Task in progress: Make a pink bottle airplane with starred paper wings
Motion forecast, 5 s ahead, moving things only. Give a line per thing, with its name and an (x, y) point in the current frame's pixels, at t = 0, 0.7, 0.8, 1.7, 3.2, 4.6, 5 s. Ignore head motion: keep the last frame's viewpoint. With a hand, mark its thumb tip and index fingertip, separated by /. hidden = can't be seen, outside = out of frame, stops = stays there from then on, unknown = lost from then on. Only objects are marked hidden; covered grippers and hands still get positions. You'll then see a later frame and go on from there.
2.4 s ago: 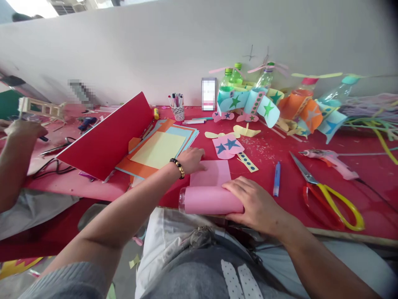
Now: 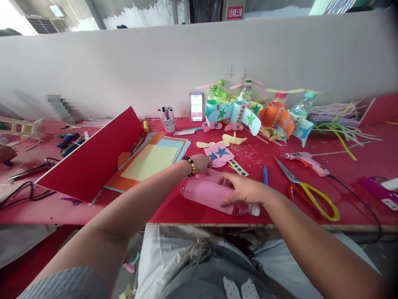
clear plastic bottle with white cap: (218, 197) (223, 196) (223, 196) (226, 205) (224, 208) (221, 210) (220, 209)
plain pink paper sheet: (208, 189) (216, 187) (217, 187) (222, 197) (225, 193) (220, 198) (219, 197)
pink hot glue gun: (305, 160) (305, 160) (305, 160) (305, 160) (305, 160) (310, 155) (294, 160)
left hand: (213, 171)/(212, 167) (215, 193)/(213, 185) (217, 193)/(214, 183) (224, 184)/(219, 189) (221, 187)/(226, 169) (221, 188)/(223, 171) (223, 188)/(222, 172)
right hand: (220, 207)/(217, 186) (220, 198)/(219, 188) (220, 197)/(220, 188) (246, 204)/(240, 206) (234, 235)/(223, 207) (306, 165)/(309, 161) (295, 170)/(290, 167)

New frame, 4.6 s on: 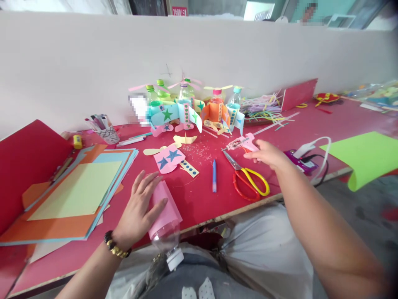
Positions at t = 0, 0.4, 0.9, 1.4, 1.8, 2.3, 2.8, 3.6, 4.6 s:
clear plastic bottle with white cap: (164, 223) (164, 221) (164, 220) (167, 216) stops
pink hot glue gun: (245, 143) (223, 153) (187, 175) (179, 173) (176, 172) (176, 173) (177, 173) (181, 177) (187, 185)
right hand: (244, 153)/(247, 148) (225, 162)/(225, 159) (193, 185)/(189, 182) (186, 183)/(182, 180) (185, 180)/(177, 175) (185, 181)/(179, 177) (186, 181)/(181, 180) (187, 186)/(182, 181) (194, 193)/(188, 190)

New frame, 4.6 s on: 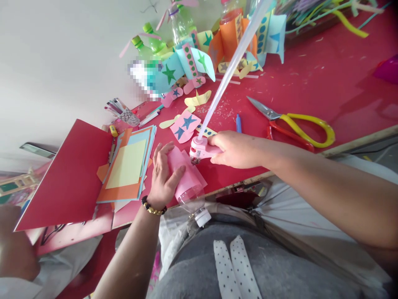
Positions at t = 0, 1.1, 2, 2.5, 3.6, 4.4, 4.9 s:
pink hot glue gun: (202, 149) (210, 160) (217, 166) (208, 157) (192, 141) (192, 143) (197, 148)
right hand: (212, 158)/(206, 155) (224, 169)/(219, 168) (233, 174)/(219, 173) (221, 167)/(210, 162) (201, 150)/(196, 148) (203, 151)/(198, 148) (210, 157)/(204, 153)

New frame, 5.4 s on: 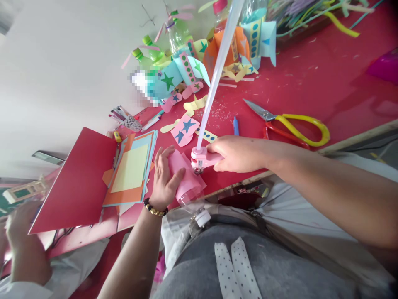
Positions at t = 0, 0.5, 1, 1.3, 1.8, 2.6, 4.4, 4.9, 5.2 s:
clear plastic bottle with white cap: (186, 184) (186, 184) (186, 184) (186, 183) (188, 184) (200, 182) (171, 197) (173, 195) (175, 188)
plain pink paper sheet: (185, 175) (185, 175) (185, 175) (185, 175) (186, 175) (197, 176) (166, 188) (165, 187) (168, 183)
pink hot glue gun: (202, 159) (207, 166) (211, 169) (210, 164) (217, 141) hidden (277, 92) (281, 95) (281, 95)
left hand: (183, 168)/(176, 151) (183, 168)/(175, 151) (183, 168)/(176, 151) (183, 168)/(175, 151) (184, 167)/(178, 150) (206, 153)/(198, 141) (161, 187)/(157, 165) (156, 191)/(158, 170) (154, 194)/(170, 172)
right hand: (218, 166)/(212, 163) (225, 171)/(220, 172) (229, 175)/(220, 175) (226, 171)/(218, 170) (229, 154)/(232, 153) unknown

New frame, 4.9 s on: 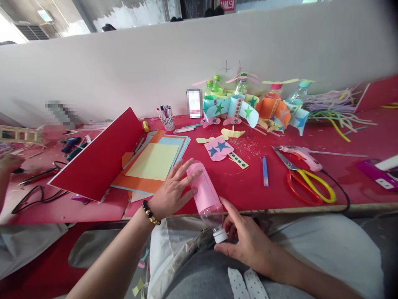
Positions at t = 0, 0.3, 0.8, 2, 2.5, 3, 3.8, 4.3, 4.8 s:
clear plastic bottle with white cap: (207, 199) (210, 193) (219, 184) (243, 169) (237, 163) (238, 163) (234, 168) (228, 179) (227, 181)
plain pink paper sheet: (204, 189) (205, 186) (211, 179) (244, 168) (239, 162) (239, 162) (236, 168) (230, 180) (229, 180)
pink hot glue gun: (301, 155) (301, 155) (301, 155) (301, 155) (301, 155) (301, 155) (301, 155) (302, 153) (306, 148)
left hand: (193, 189)/(203, 172) (186, 191)/(212, 177) (207, 190)/(215, 170) (242, 155)/(243, 152) (231, 148)/(235, 149) (233, 150)/(237, 150) (223, 141)/(230, 146) (227, 148)/(229, 150) (227, 148)/(230, 151)
right hand: (217, 248)/(220, 199) (227, 233)/(226, 195) (246, 205)/(241, 181) (249, 172)/(242, 155) (252, 194)/(252, 157) (249, 183)/(246, 161) (246, 193)/(244, 167) (300, 155)/(306, 154) unknown

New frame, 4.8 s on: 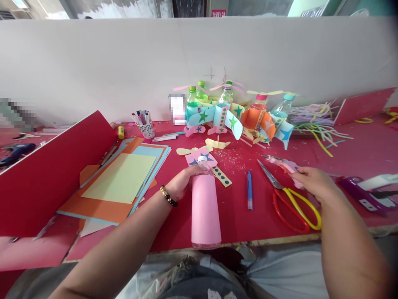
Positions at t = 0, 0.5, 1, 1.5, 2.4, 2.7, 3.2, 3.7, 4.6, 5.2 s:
plain pink paper sheet: (205, 209) (208, 208) (207, 207) (211, 205) stops
pink hot glue gun: (291, 166) (297, 162) (268, 196) (268, 181) (282, 170) (282, 171) (285, 169) (319, 211) (287, 216) (287, 216)
pink paper wing with blue star: (207, 155) (207, 155) (207, 155) (207, 155) (207, 155) (207, 155) (211, 150) (249, 180) (259, 176) (258, 178)
left hand: (207, 165)/(211, 168) (205, 163)/(210, 166) (201, 161)/(208, 164) (202, 159)/(208, 163) (182, 169)/(179, 163) (200, 147)/(197, 143) (202, 139)/(200, 137) (229, 163)/(221, 163) (237, 175)/(226, 156) (235, 176)/(225, 157)

